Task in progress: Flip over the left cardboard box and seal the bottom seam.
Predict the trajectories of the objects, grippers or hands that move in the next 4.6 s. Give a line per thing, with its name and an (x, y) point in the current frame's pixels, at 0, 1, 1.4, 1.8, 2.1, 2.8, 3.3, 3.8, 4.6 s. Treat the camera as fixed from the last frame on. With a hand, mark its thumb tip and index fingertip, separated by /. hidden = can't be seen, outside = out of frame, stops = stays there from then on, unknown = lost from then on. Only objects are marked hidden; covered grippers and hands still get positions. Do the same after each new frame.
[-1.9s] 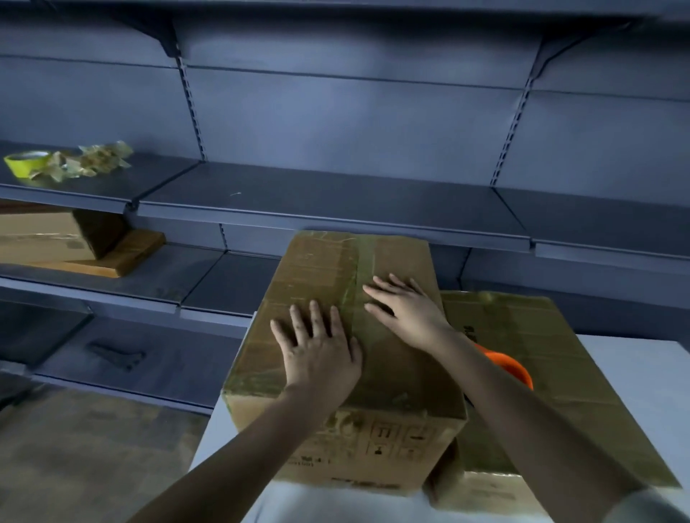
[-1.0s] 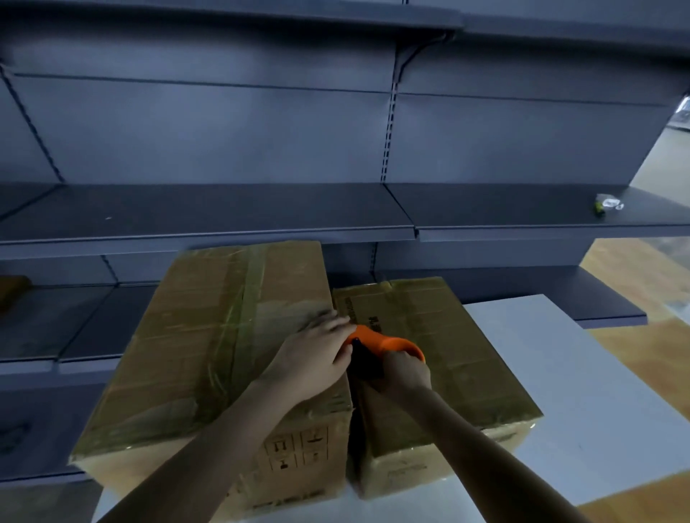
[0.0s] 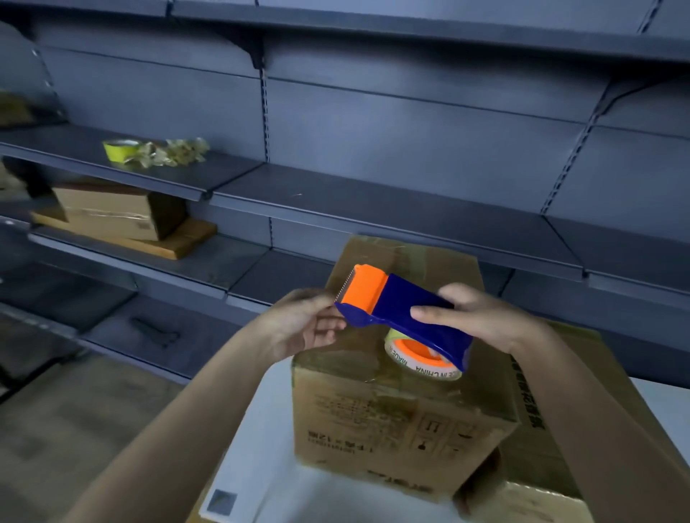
blue and orange tape dispenser: (408, 318) (366, 374) (434, 385) (480, 383) (474, 381) (480, 387) (438, 376) (547, 412) (611, 437)
left hand: (347, 298)/(352, 304) (292, 331)/(295, 342) (267, 332)/(261, 355) (271, 344)/(270, 357) (275, 355)/(269, 365) (369, 393)/(367, 353) (346, 386)/(336, 348) (359, 384)/(345, 349) (487, 429)/(487, 381)
right hand: (411, 314)/(411, 320) (384, 378)/(379, 361) (442, 386)/(429, 367) (478, 381)/(463, 366) (467, 376)/(458, 369) (466, 378)/(463, 384) (422, 365)/(421, 372) (547, 411)/(526, 396) (600, 429)/(575, 425)

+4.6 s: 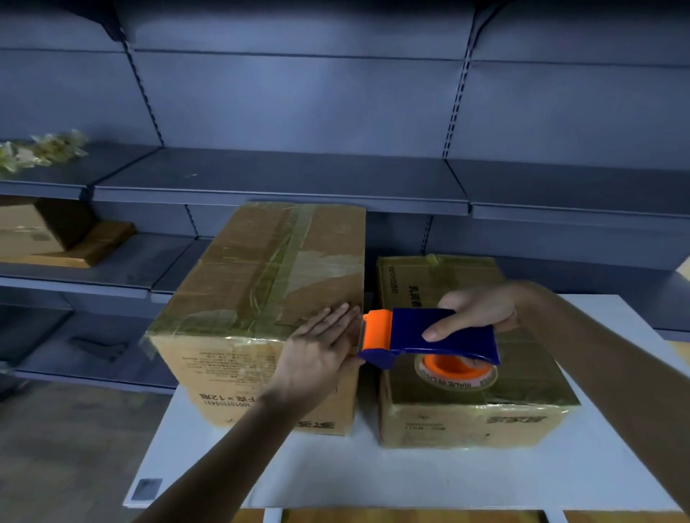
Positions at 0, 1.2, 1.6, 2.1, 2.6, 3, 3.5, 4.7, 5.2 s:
blue and orange tape dispenser: (429, 343) (443, 342) (444, 339) (447, 341) (475, 343) (480, 359) (431, 380) (428, 323) (419, 337)
left hand: (358, 363)/(356, 320) (364, 359)/(361, 317) (364, 359)/(361, 317) (364, 359)/(362, 316) (361, 352)/(358, 315) (360, 362)/(360, 316) (360, 351)/(360, 317) stops
right hand: (423, 339)/(427, 342) (446, 340)/(439, 340) (447, 338)/(441, 340) (454, 338)/(445, 342) (482, 337)/(472, 343) (475, 350)/(471, 362) (413, 369)/(425, 380) (425, 330)/(430, 334) (411, 352)/(423, 347)

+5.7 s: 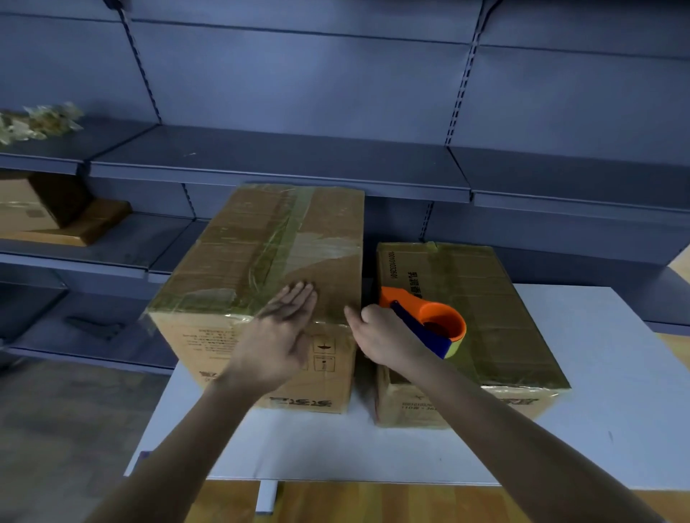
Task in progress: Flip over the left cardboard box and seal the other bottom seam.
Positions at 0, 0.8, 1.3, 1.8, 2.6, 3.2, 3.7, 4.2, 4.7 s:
left hand: (308, 327)/(311, 295) (184, 299)/(186, 286) (165, 305)/(162, 272) (157, 313)/(166, 282) (143, 313)/(147, 277) (142, 325)/(155, 286) (151, 311)/(159, 283) (218, 317)/(231, 263) (249, 319)/(257, 262)
right hand: (349, 308)/(356, 337) (215, 323)/(216, 282) (323, 314)/(356, 306) (332, 339)/(353, 281) (318, 338)/(330, 283) (328, 343)/(314, 287) (309, 326)/(316, 281) (270, 320)/(264, 277) (248, 314)/(252, 266)

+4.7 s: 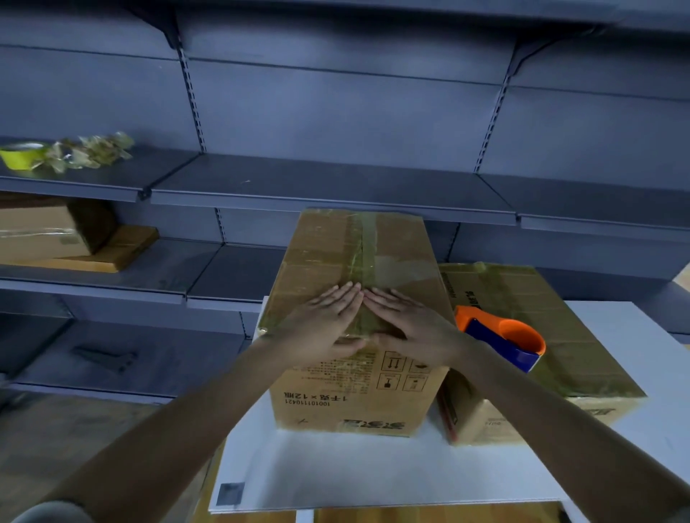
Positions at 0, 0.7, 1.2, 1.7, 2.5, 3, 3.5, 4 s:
large brown cardboard box: (354, 320) (357, 318) (356, 320) (323, 326) (358, 327) (360, 327) (348, 319) (343, 320)
left hand: (368, 338)/(364, 283) (339, 309)/(346, 280) (310, 314)/(299, 281) (312, 297)/(309, 270) (259, 290)/(243, 268) (239, 300)/(243, 306) (253, 295)/(249, 277) (266, 300)/(264, 279)
right hand: (367, 333)/(361, 287) (389, 313)/(381, 282) (368, 317)/(361, 299) (338, 302)/(344, 277) (410, 279)/(403, 258) (354, 303)/(365, 274) (308, 311)/(326, 277) (277, 375)/(279, 308)

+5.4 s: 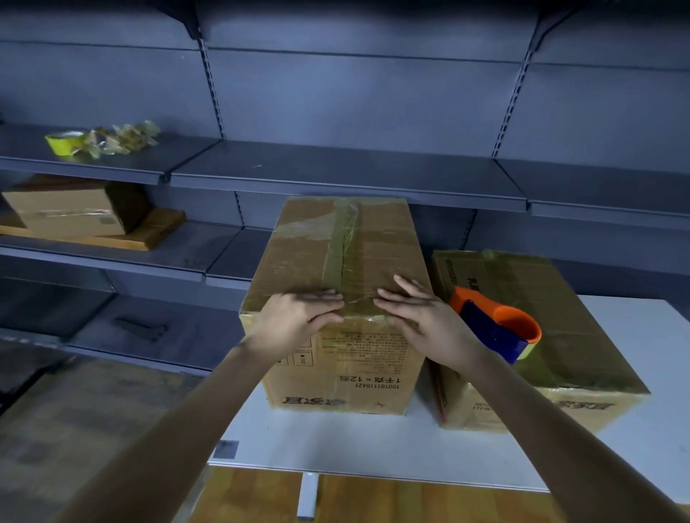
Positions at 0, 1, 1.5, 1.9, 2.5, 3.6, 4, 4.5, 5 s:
left hand: (338, 320)/(342, 303) (274, 312)/(276, 310) (272, 319)/(272, 310) (266, 315)/(269, 310) (261, 323)/(258, 294) (259, 316)/(261, 291) (252, 324)/(246, 298) (249, 328)/(244, 296) (315, 315)/(312, 300)
right hand: (388, 316)/(374, 295) (397, 314)/(379, 296) (316, 320)/(301, 294) (329, 323)/(303, 302) (324, 313)/(309, 294) (323, 317)/(314, 283) (343, 316)/(330, 289) (414, 330)/(410, 290) (382, 326)/(386, 291)

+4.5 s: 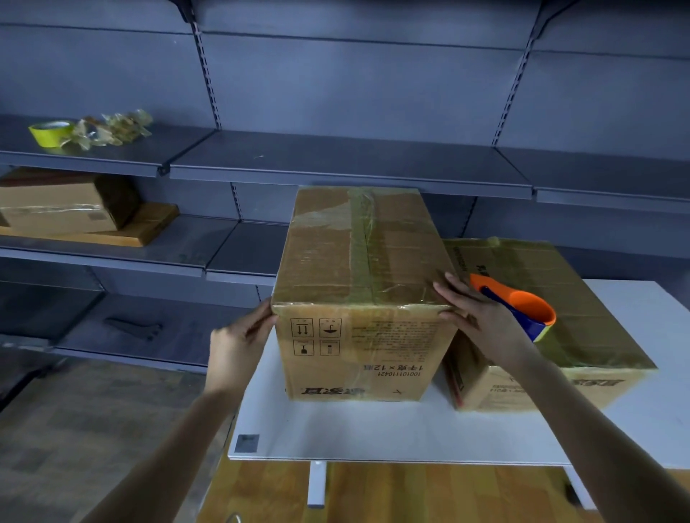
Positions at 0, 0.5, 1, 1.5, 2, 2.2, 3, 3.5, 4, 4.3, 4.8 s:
large brown cardboard box: (361, 291) (361, 291) (361, 291) (364, 294) (364, 319) (363, 317) (351, 282) (357, 296) (378, 329) (381, 329) (375, 304)
left hand: (275, 322)/(270, 289) (345, 306)/(339, 291) (356, 305)/(351, 294) (309, 310)/(301, 283) (272, 271)/(259, 265) (253, 232)/(241, 218) (291, 308)/(275, 246) (272, 270)/(257, 216) (319, 244)/(273, 189) (328, 229)/(295, 175) (374, 248)/(366, 199)
right hand: (441, 317)/(436, 278) (410, 315)/(411, 279) (412, 309)/(409, 281) (421, 312)/(430, 276) (441, 263)/(485, 221) (446, 234)/(483, 183) (412, 295)/(423, 243) (436, 264)/(451, 214) (408, 248)/(446, 191) (410, 225)/(443, 173) (371, 239)/(372, 199)

